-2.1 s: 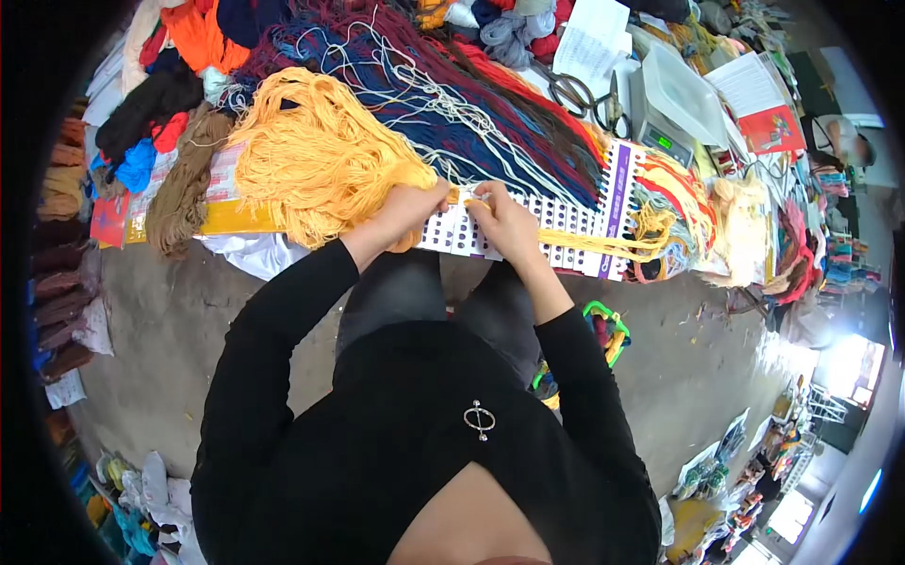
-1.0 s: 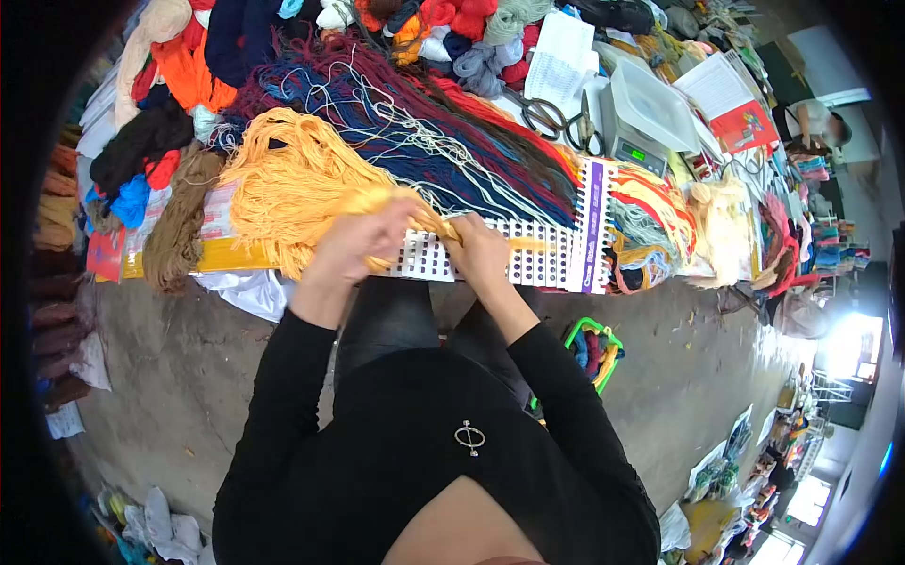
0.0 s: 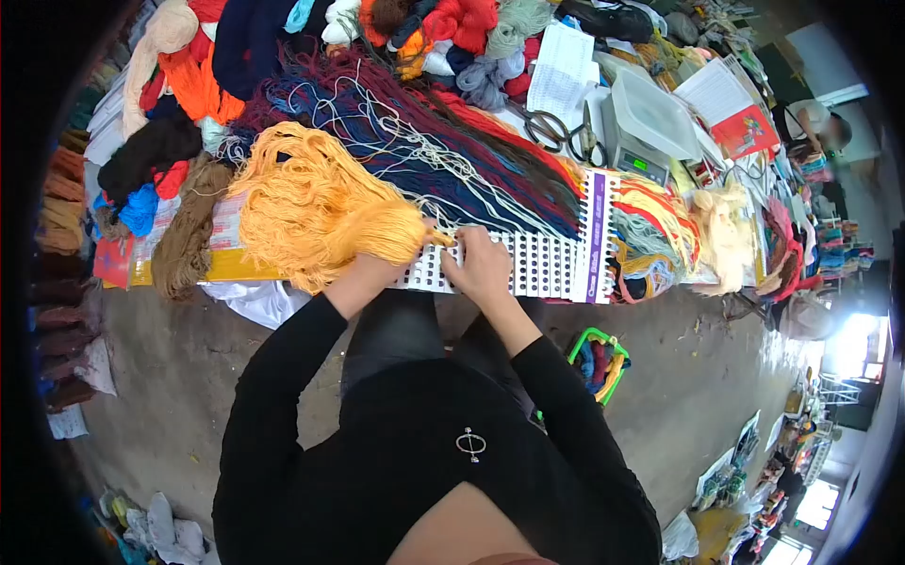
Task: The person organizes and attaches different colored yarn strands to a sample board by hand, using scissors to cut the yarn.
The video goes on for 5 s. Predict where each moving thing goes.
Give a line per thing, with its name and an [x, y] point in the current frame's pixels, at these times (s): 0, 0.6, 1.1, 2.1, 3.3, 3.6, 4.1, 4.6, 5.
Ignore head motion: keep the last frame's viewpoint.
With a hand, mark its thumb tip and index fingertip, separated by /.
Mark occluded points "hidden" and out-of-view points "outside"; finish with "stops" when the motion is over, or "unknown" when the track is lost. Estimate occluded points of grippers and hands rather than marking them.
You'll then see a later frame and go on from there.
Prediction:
large yellow yarn bundle: [318, 206] [316, 198] [316, 193] [312, 247] [296, 185] [317, 199] [361, 194] [353, 203] [297, 201]
thin yellow yarn strand bunch: hidden hidden hidden hidden [652, 218] [659, 242] [609, 265] [603, 302] [635, 207]
left hand: [423, 240]/[431, 226] [413, 212]/[409, 207] [356, 112]/[359, 95] [364, 185]/[418, 177] [127, 115]/[143, 88] [297, 111]/[313, 111] [441, 215]/[450, 211] [390, 212]/[415, 207] [181, 118]/[206, 107]
right hand: [447, 253]/[461, 236] [451, 254]/[448, 243] [448, 256]/[443, 241] [482, 244]/[472, 242] [777, 250]/[770, 232] [696, 183]/[685, 179] [476, 241]/[485, 235] [621, 184]/[591, 182] [793, 240]/[784, 237]

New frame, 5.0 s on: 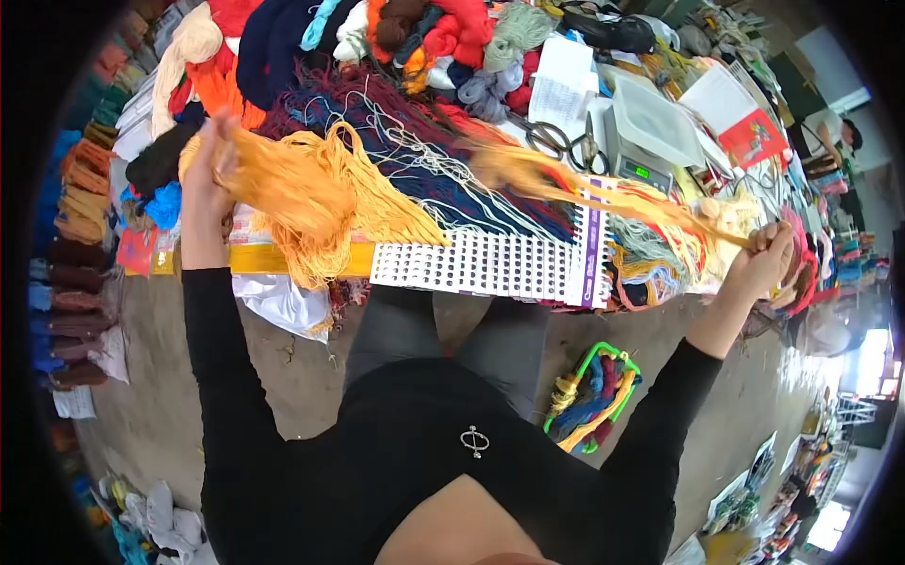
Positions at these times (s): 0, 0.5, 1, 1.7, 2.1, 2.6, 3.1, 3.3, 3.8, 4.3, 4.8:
large yellow yarn bundle: [304, 198] [331, 211] [335, 210] [336, 204] [342, 198] [353, 203] [336, 196] [339, 201] [341, 199] [342, 204] [329, 187]
thin yellow yarn strand bunch: [622, 205] [588, 262] [588, 263] [585, 262] [581, 258] [560, 250] [423, 233] [433, 232] [432, 235] [446, 238] [392, 173]
left hand: [207, 121]/[228, 113] [440, 243]/[450, 254] [463, 251]/[457, 249] [435, 226]/[443, 237] [426, 213]/[435, 223] [462, 231]/[466, 231] [287, 168]/[297, 161] [427, 221]/[430, 214] [414, 222]/[420, 210] [440, 241]/[441, 231] [336, 110]/[331, 110]
right hand: [788, 228]/[779, 226] [473, 242]/[473, 247] [472, 244]/[475, 244] [469, 245]/[477, 235] [466, 244]/[476, 234] [469, 248]/[472, 235] [466, 247]/[473, 241] [485, 243]/[491, 240] [457, 252]/[470, 235] stops

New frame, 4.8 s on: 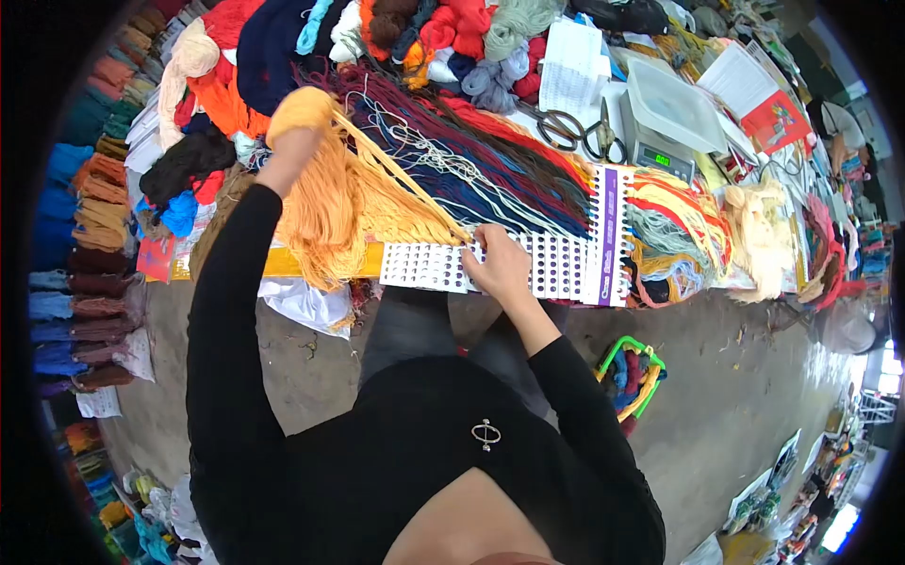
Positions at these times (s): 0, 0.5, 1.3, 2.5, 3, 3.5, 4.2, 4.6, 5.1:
large yellow yarn bundle: [332, 191] [350, 193] [352, 205] [342, 212] stops
thin yellow yarn strand bunch: hidden hidden [520, 194] [619, 256] [621, 258] [611, 261] [592, 255] [552, 257] [467, 239]
left hand: [332, 113]/[328, 114] [409, 133]/[466, 132] [427, 171]/[452, 181] [479, 251]/[477, 251] [478, 247]/[480, 255] [459, 231]/[460, 252] [481, 254]/[482, 262] [449, 230]/[458, 238] [463, 240]/[461, 229]
right hand: [468, 254]/[481, 237] [473, 223]/[476, 216] [590, 192]/[578, 190] [492, 244]/[493, 242] [486, 243]/[489, 244] [487, 245]/[494, 234] [496, 241]/[499, 233] [481, 250]/[484, 238] [501, 243]/[507, 240]

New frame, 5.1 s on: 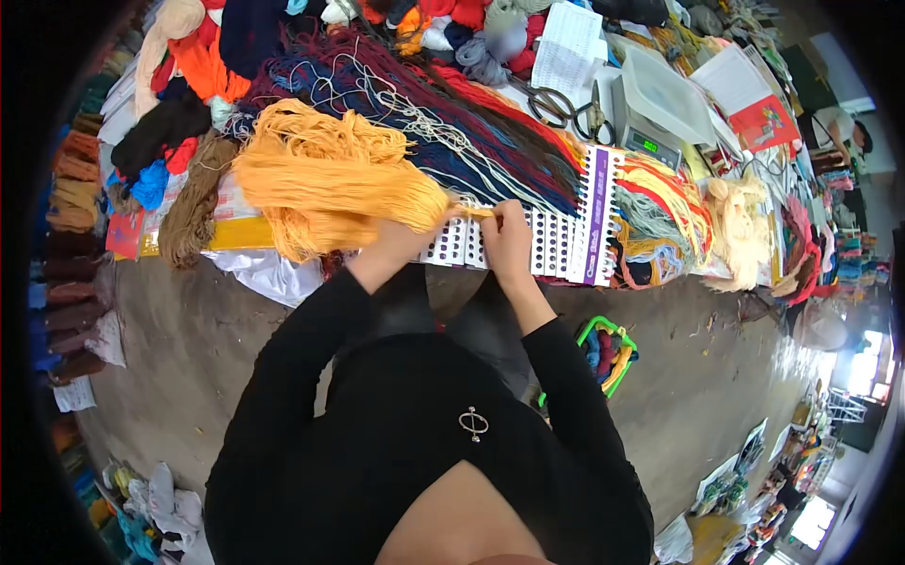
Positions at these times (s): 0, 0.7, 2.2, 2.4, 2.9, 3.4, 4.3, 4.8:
large yellow yarn bundle: [325, 179] [328, 180] [350, 169] [346, 171] [345, 168] [358, 176] [334, 179] [333, 178]
thin yellow yarn strand bunch: hidden hidden hidden hidden hidden [564, 184] [628, 240] [627, 242]
left hand: [452, 211]/[449, 200] [434, 216]/[434, 205] [421, 106]/[471, 113] [418, 102]/[457, 101] [420, 109]/[461, 111] [355, 119]/[375, 128] [459, 213]/[468, 222] [475, 222]/[475, 218]
right hand: [489, 216]/[496, 214] [463, 226]/[478, 208] [483, 176]/[473, 181] [481, 187]/[471, 196] [477, 182]/[478, 186] [665, 200]/[653, 183] [502, 218]/[507, 207] [492, 218]/[496, 215]

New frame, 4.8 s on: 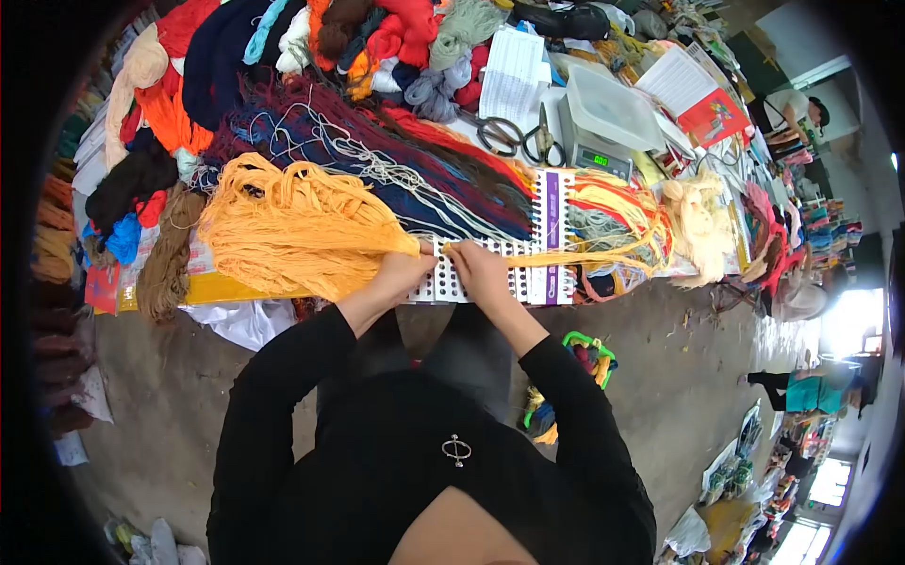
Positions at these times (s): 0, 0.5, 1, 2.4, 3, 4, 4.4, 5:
large yellow yarn bundle: [297, 229] [294, 227] [295, 229] [291, 225] [298, 230] [298, 220] [290, 215] [316, 224]
thin yellow yarn strand bunch: [583, 258] [578, 258] [571, 260] [415, 242] [424, 249] hidden hidden hidden
left hand: [435, 258]/[434, 254] [437, 252]/[440, 260] [412, 242]/[417, 248] [360, 215]/[371, 219] [406, 248]/[403, 241] [388, 208]/[382, 205] [309, 136]/[311, 124] [385, 163]/[436, 159]
right hand: [451, 253]/[454, 250] [446, 259]/[449, 253] [446, 255]/[453, 240] [438, 260]/[443, 250] [453, 254]/[456, 247] [439, 266]/[437, 255] [435, 261]/[429, 246] [437, 223]/[428, 223]

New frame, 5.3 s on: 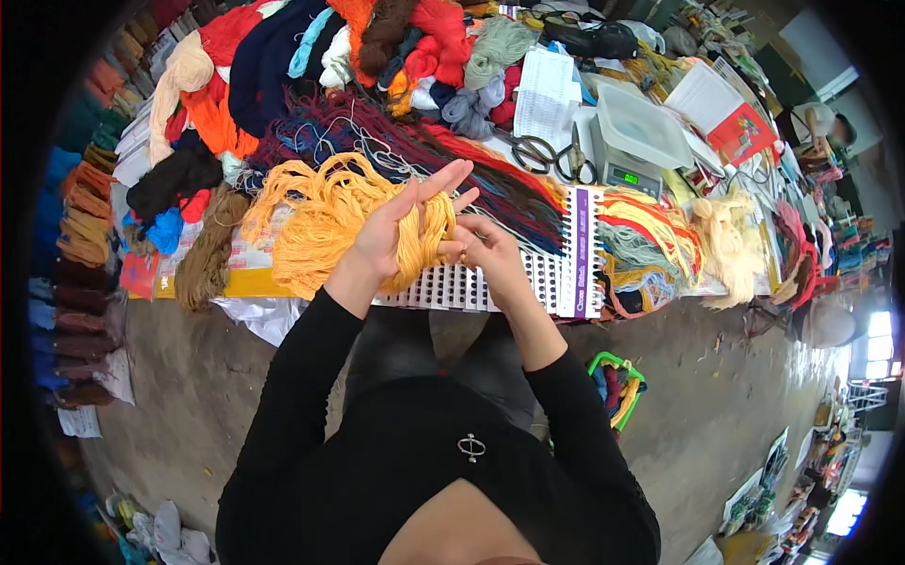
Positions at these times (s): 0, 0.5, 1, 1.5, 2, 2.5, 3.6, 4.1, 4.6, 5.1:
large yellow yarn bundle: [353, 226] [359, 230] [330, 223] [346, 233] [343, 231] [345, 229] stops
thin yellow yarn strand bunch: hidden [512, 224] [649, 252] [616, 269] [618, 268] [611, 269] [566, 269] [471, 259] [460, 257] [472, 258]
left hand: [410, 171]/[462, 164] [384, 198]/[396, 207] [283, 149]/[305, 138] [481, 265]/[482, 275] [480, 266]/[483, 272] [463, 252]/[466, 264] [465, 243]/[471, 259] [447, 244]/[448, 239] [442, 254]/[449, 237] [463, 266]/[464, 254]
right hand: [460, 229]/[453, 225] [601, 220]/[590, 214] [707, 202]/[699, 198] [498, 262]/[499, 261] [491, 266]/[492, 264] [490, 267]/[497, 257] [482, 270]/[486, 258] [503, 265]/[510, 261] [478, 273]/[492, 261] [483, 270]/[495, 257]

